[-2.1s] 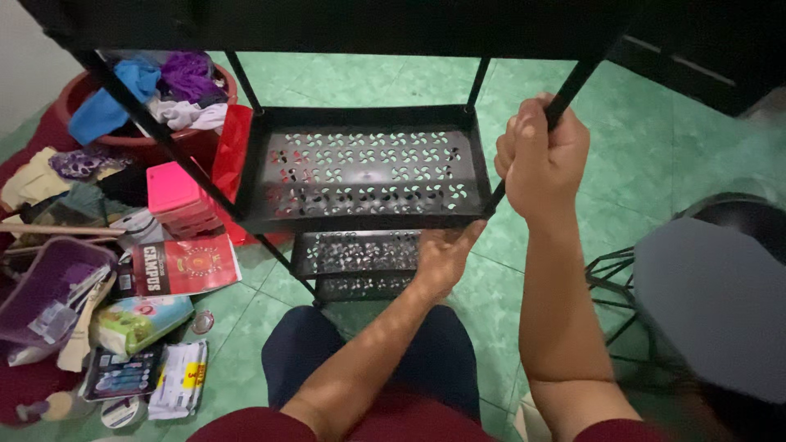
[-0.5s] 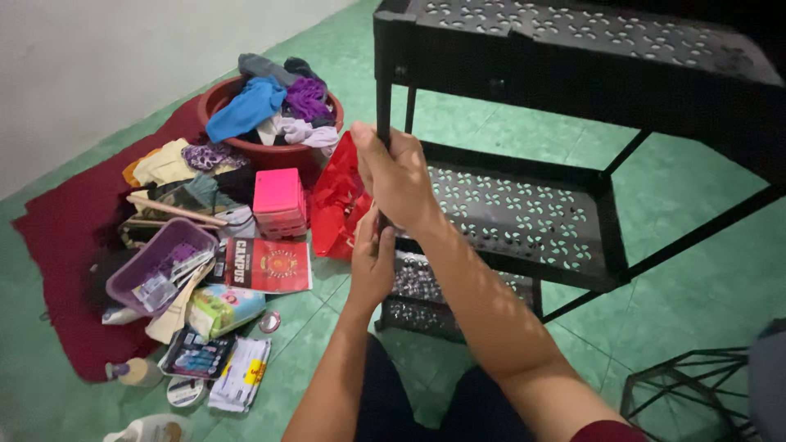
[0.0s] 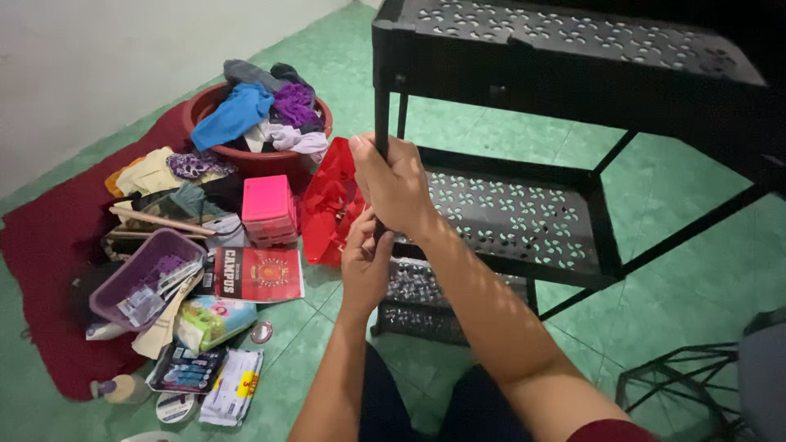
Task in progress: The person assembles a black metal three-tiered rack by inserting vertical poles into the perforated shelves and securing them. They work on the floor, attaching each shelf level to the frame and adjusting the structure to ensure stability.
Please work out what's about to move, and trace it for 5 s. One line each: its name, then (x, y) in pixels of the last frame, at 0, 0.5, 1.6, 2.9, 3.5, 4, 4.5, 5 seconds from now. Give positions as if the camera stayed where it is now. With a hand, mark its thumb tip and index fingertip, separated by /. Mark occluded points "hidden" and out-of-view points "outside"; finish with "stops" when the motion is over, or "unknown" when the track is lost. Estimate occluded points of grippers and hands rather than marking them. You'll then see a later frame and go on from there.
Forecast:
black tiered rack with perforated shelves: (501, 217) (500, 218) (505, 219) (501, 223) (505, 218) (481, 202) (488, 191) (477, 195)
left hand: (389, 236)/(388, 220) (392, 238)/(389, 226) (407, 249)/(392, 226) (405, 251)/(390, 226) (409, 243)/(395, 218) (385, 193)/(378, 167) (541, 303)/(516, 272) (563, 278)/(559, 268)
right hand: (357, 139)/(368, 177) (358, 147)/(359, 177) (363, 144)/(377, 179) (368, 165)/(374, 193) (366, 158)/(375, 178) (756, 240)/(768, 227) (609, 193)/(604, 213) (595, 195)/(609, 231)

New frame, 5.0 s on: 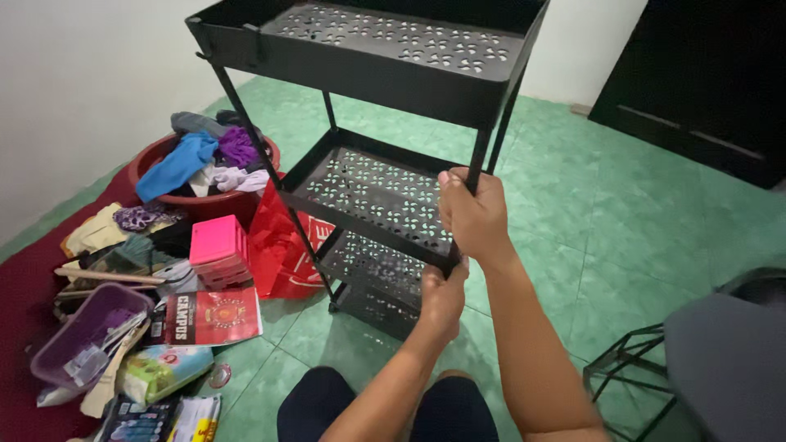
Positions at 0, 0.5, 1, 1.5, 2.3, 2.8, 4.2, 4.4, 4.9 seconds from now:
black tiered rack with perforated shelves: (378, 194) (385, 188) (388, 193) (386, 195) (416, 199) (449, 201) (407, 182) (407, 182) (396, 182)
left hand: (467, 263)/(463, 254) (469, 258)/(467, 253) (434, 233)/(462, 231) (436, 234)/(458, 228) (327, 234)/(319, 238) (379, 226)/(357, 220) (368, 153)/(310, 81) (386, 121)/(356, 48) (316, 101)/(290, 48)
right hand: (443, 174)/(459, 205) (514, 169)/(495, 155) (491, 92)/(488, 98) (494, 99)/(491, 108) (534, 173)/(533, 162) (425, 141)/(411, 138) (439, 185)/(440, 184) (469, 100)/(498, 31) (354, 99)/(364, 46)

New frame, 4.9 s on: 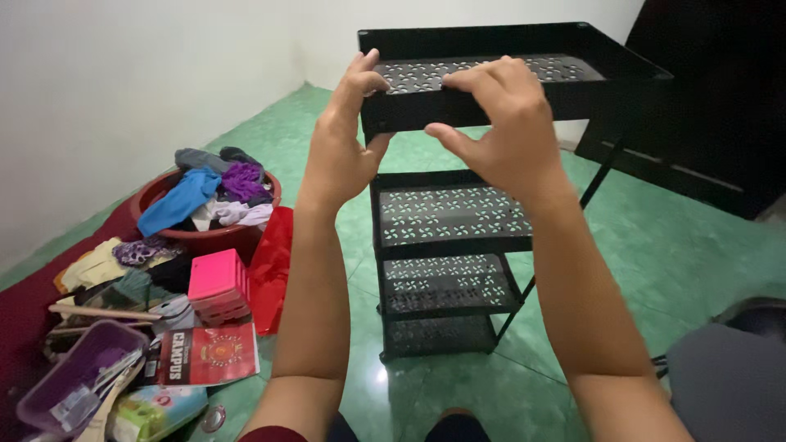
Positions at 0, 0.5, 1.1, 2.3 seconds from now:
left hand: (391, 134)/(383, 86) (382, 129)/(372, 89) (394, 136)/(379, 90) (409, 260)/(389, 235)
right hand: (434, 132)/(454, 85) (435, 131)/(438, 80) (441, 131)/(444, 86) (363, 166)/(372, 194)

